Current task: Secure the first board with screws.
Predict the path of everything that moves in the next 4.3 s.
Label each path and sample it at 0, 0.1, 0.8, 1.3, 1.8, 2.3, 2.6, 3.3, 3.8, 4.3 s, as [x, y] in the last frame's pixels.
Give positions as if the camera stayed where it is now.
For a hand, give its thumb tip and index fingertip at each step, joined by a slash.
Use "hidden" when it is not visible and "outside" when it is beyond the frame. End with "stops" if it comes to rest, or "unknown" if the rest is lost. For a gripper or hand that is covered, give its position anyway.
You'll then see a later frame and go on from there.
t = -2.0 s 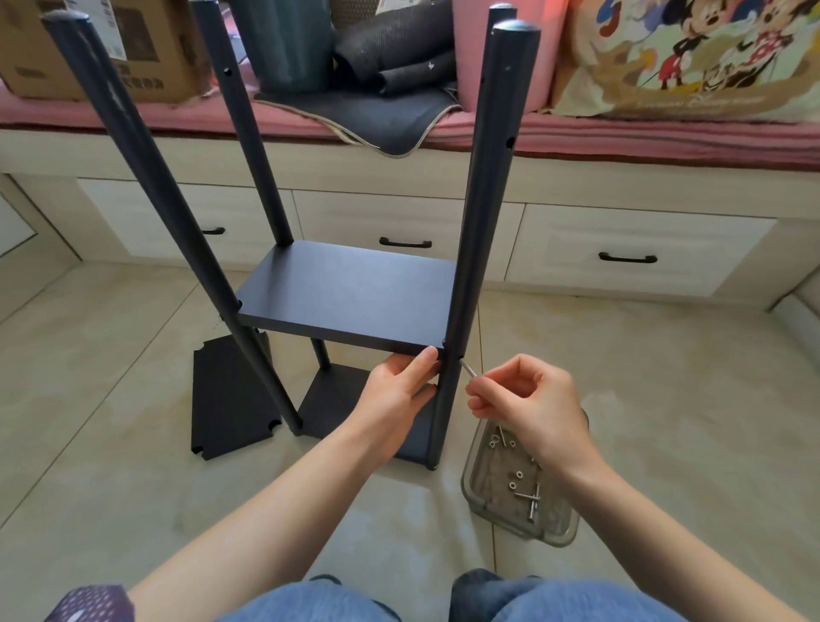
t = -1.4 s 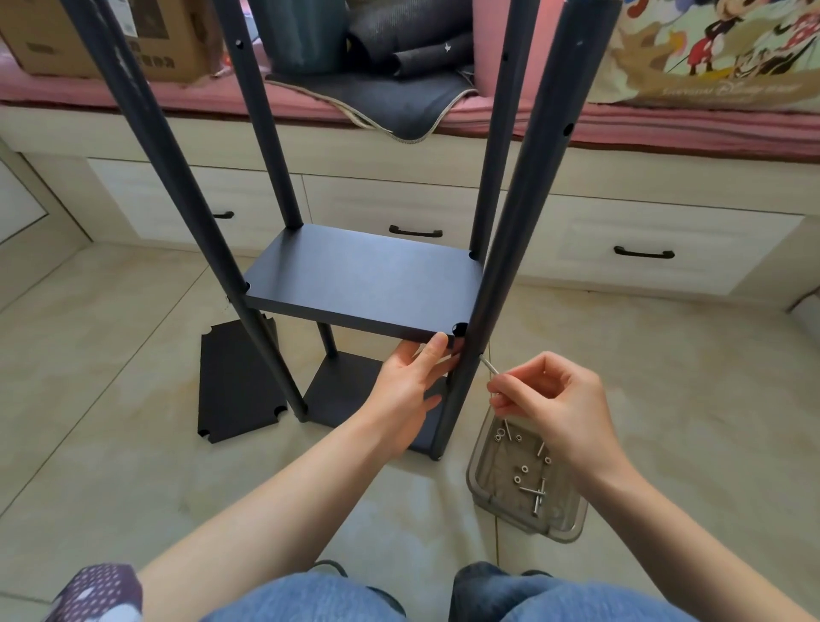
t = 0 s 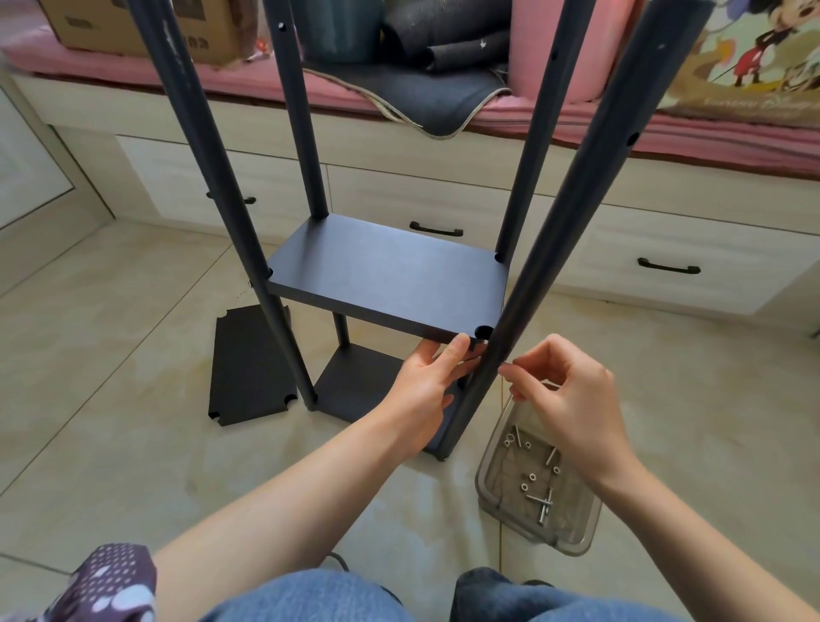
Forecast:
left hand: [464, 331]/[472, 332] [464, 331]/[472, 332] [464, 333]/[473, 336] [466, 333]/[474, 333] [457, 325]/[474, 339] [457, 326]/[466, 345] [453, 330]/[437, 355] [496, 348]/[487, 299] [491, 358]/[481, 297] [490, 360]/[480, 308]
right hand: [501, 367]/[517, 377] [501, 370]/[518, 382] [497, 366]/[513, 379] [487, 363]/[497, 330] [482, 358]/[486, 325] [481, 362]/[484, 294] [484, 360]/[475, 308] [506, 296]/[487, 308] [480, 311]/[470, 323] [532, 361]/[518, 363]

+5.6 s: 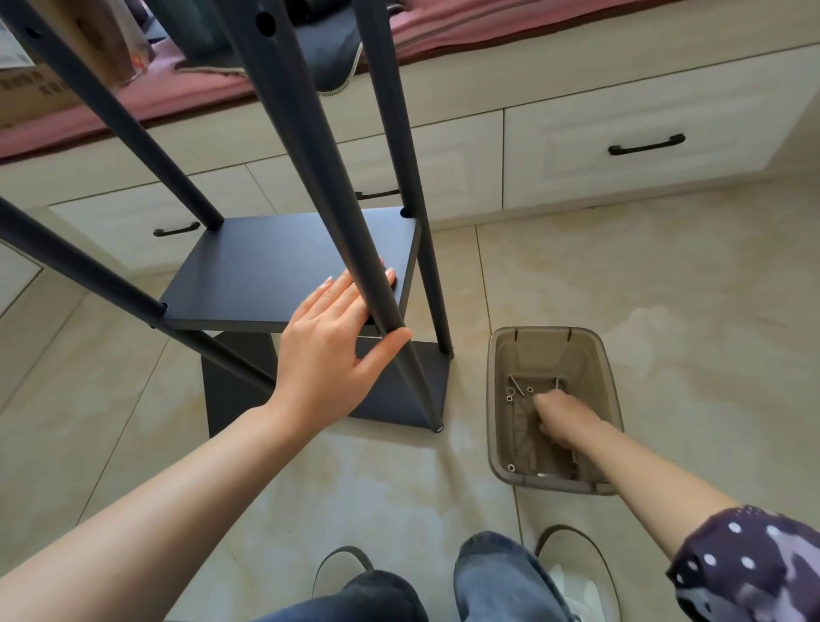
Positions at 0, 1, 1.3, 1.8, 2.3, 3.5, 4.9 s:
dark metal shelf rack: [295, 269] [286, 269] [290, 269] [249, 268] [110, 325] [102, 436] [114, 437]
small silver nut: hidden [425, 332] hidden hidden hidden hidden [159, 455]
left hand: [403, 323]/[388, 270] [410, 325]/[396, 262] [408, 324]/[394, 263] [367, 278]/[355, 249] [147, 296]/[148, 237] [92, 476]/[107, 436] [114, 498]/[19, 504]
right hand: [549, 418]/[545, 416] [435, 314]/[430, 319] [412, 316]/[404, 332] [396, 287]/[389, 307] [265, 281]/[260, 296] [161, 395]/[168, 401] [150, 441]/[153, 448]

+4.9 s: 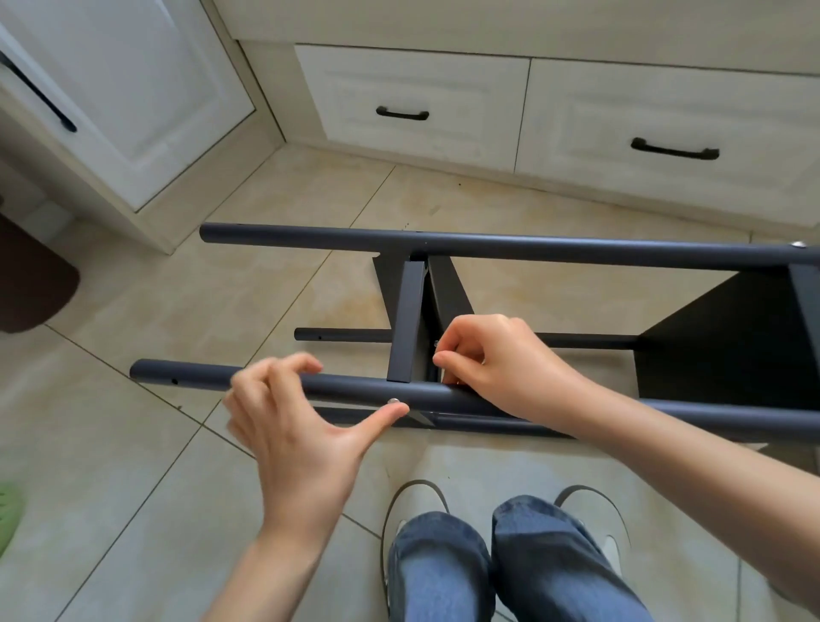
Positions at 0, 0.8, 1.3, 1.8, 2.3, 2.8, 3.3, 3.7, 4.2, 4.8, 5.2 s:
dark metal shelf rack: [413, 336] [407, 327] [406, 392] [407, 386] [407, 383] [407, 380] [407, 377] stops
left hand: [414, 409]/[319, 368] [416, 403]/[425, 347] [422, 498]/[424, 411] [426, 487]/[425, 406] [425, 484]/[424, 406] [427, 480]/[423, 403] [424, 476]/[419, 405] stops
right hand: [435, 355]/[439, 364] [412, 359]/[411, 371] [424, 438]/[421, 434] [407, 444]/[400, 448] [407, 444]/[400, 446] [407, 438]/[399, 443] [403, 440]/[404, 446] [405, 433]/[411, 442] stops

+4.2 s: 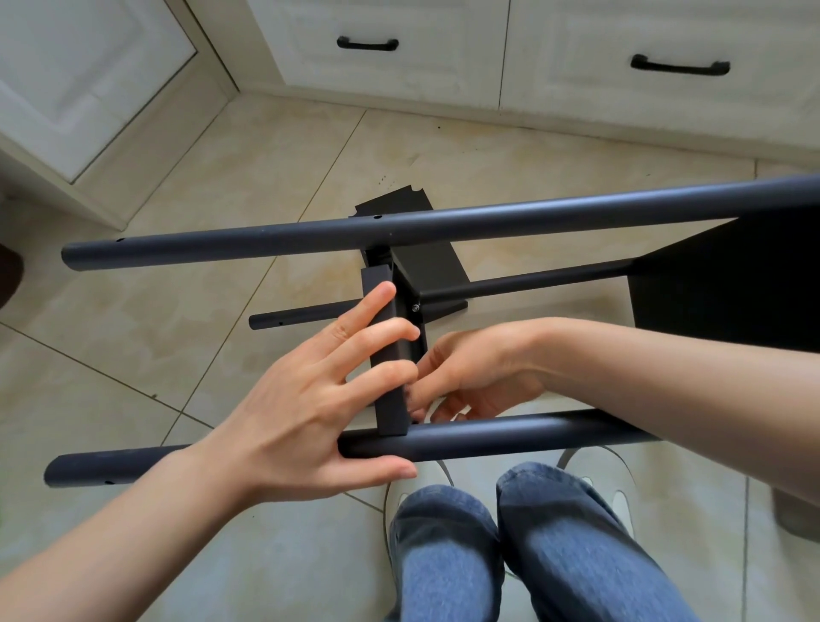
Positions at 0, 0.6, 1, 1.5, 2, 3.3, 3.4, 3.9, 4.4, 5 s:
dark metal shelf rack: [393, 346] [393, 344] [396, 345] [399, 348] [404, 350] [402, 348] [402, 348] [402, 346] [404, 340] [397, 319]
left hand: [423, 457]/[412, 379] [424, 454]/[410, 375] [424, 459]/[415, 379] [424, 457]/[412, 379] [424, 458]/[409, 383] [423, 463]/[407, 384] [422, 461]/[408, 382] [423, 460]/[409, 384] [422, 447]/[423, 363] [391, 482]/[396, 418]
right hand: [398, 413]/[393, 421] [400, 409]/[398, 421] [400, 411]/[400, 422] [401, 408]/[410, 416] [398, 420]/[408, 428] [393, 413]/[409, 428] [400, 415]/[409, 422] [396, 413]/[405, 421] [468, 325]/[458, 334] [478, 227]/[455, 184]

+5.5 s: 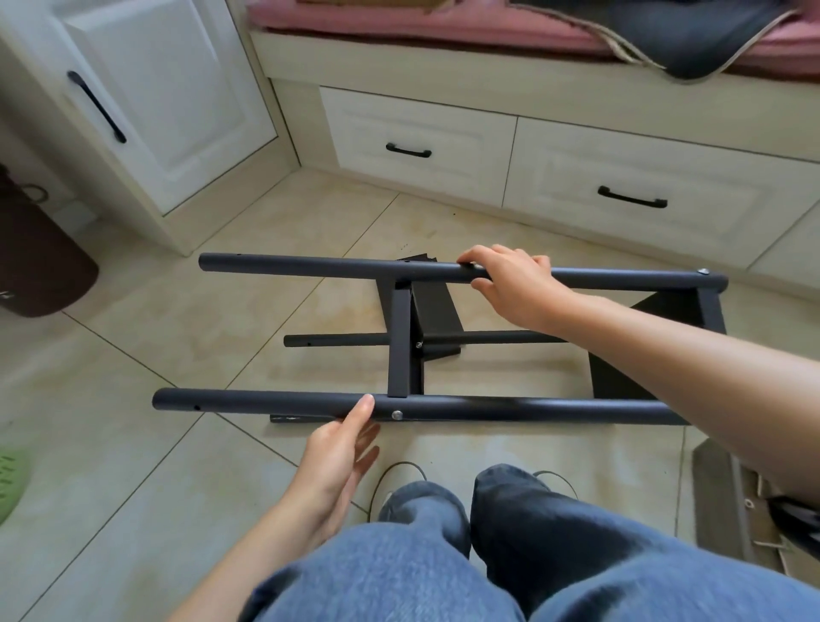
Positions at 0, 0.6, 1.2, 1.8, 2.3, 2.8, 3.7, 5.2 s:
dark metal shelf rack: [405, 340] [426, 308] [550, 190] [615, 178] [641, 186] [662, 198] [697, 210] [702, 227]
silver screw: [397, 414] [402, 373] [475, 254] hidden hidden hidden hidden hidden
left hand: [371, 401]/[381, 411] [396, 342]/[392, 345] [494, 203]/[486, 192] [544, 208]/[544, 192] [577, 228]/[588, 201] [604, 242]/[621, 210] [679, 332]/[723, 284] [708, 356]/[694, 292]
right hand: [475, 274]/[460, 257] [520, 254]/[508, 223] [665, 245]/[667, 205] [651, 310]/[685, 275] [653, 327]/[677, 291] [682, 344]/[698, 295] outside outside

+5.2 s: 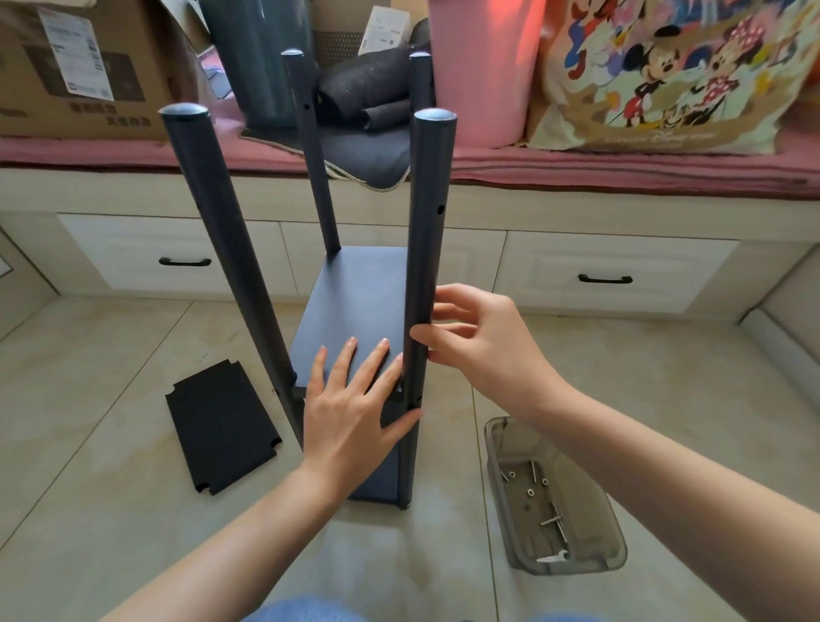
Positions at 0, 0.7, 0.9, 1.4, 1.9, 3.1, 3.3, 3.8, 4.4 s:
translucent gray plastic bin: [553, 495] [553, 495] [551, 493] [490, 486] [475, 487] stops
silver screw: [533, 471] [538, 473] [539, 474] [475, 466] hidden [458, 475] [448, 454] [431, 422] [428, 421]
left hand: [415, 406]/[394, 358] [414, 401]/[391, 362] [414, 401]/[391, 361] [416, 407]/[392, 364] [416, 403]/[392, 366] [418, 406]/[392, 365] [416, 415]/[396, 361] [392, 400]/[395, 358] [382, 399]/[392, 356]
right hand: [416, 326]/[410, 297] [511, 493]/[514, 488] [493, 505]/[500, 489] [431, 493]/[442, 477] [452, 465]/[452, 467] [457, 469]/[457, 471] [454, 451]/[452, 450] [438, 430]/[438, 413] [441, 432]/[440, 415]

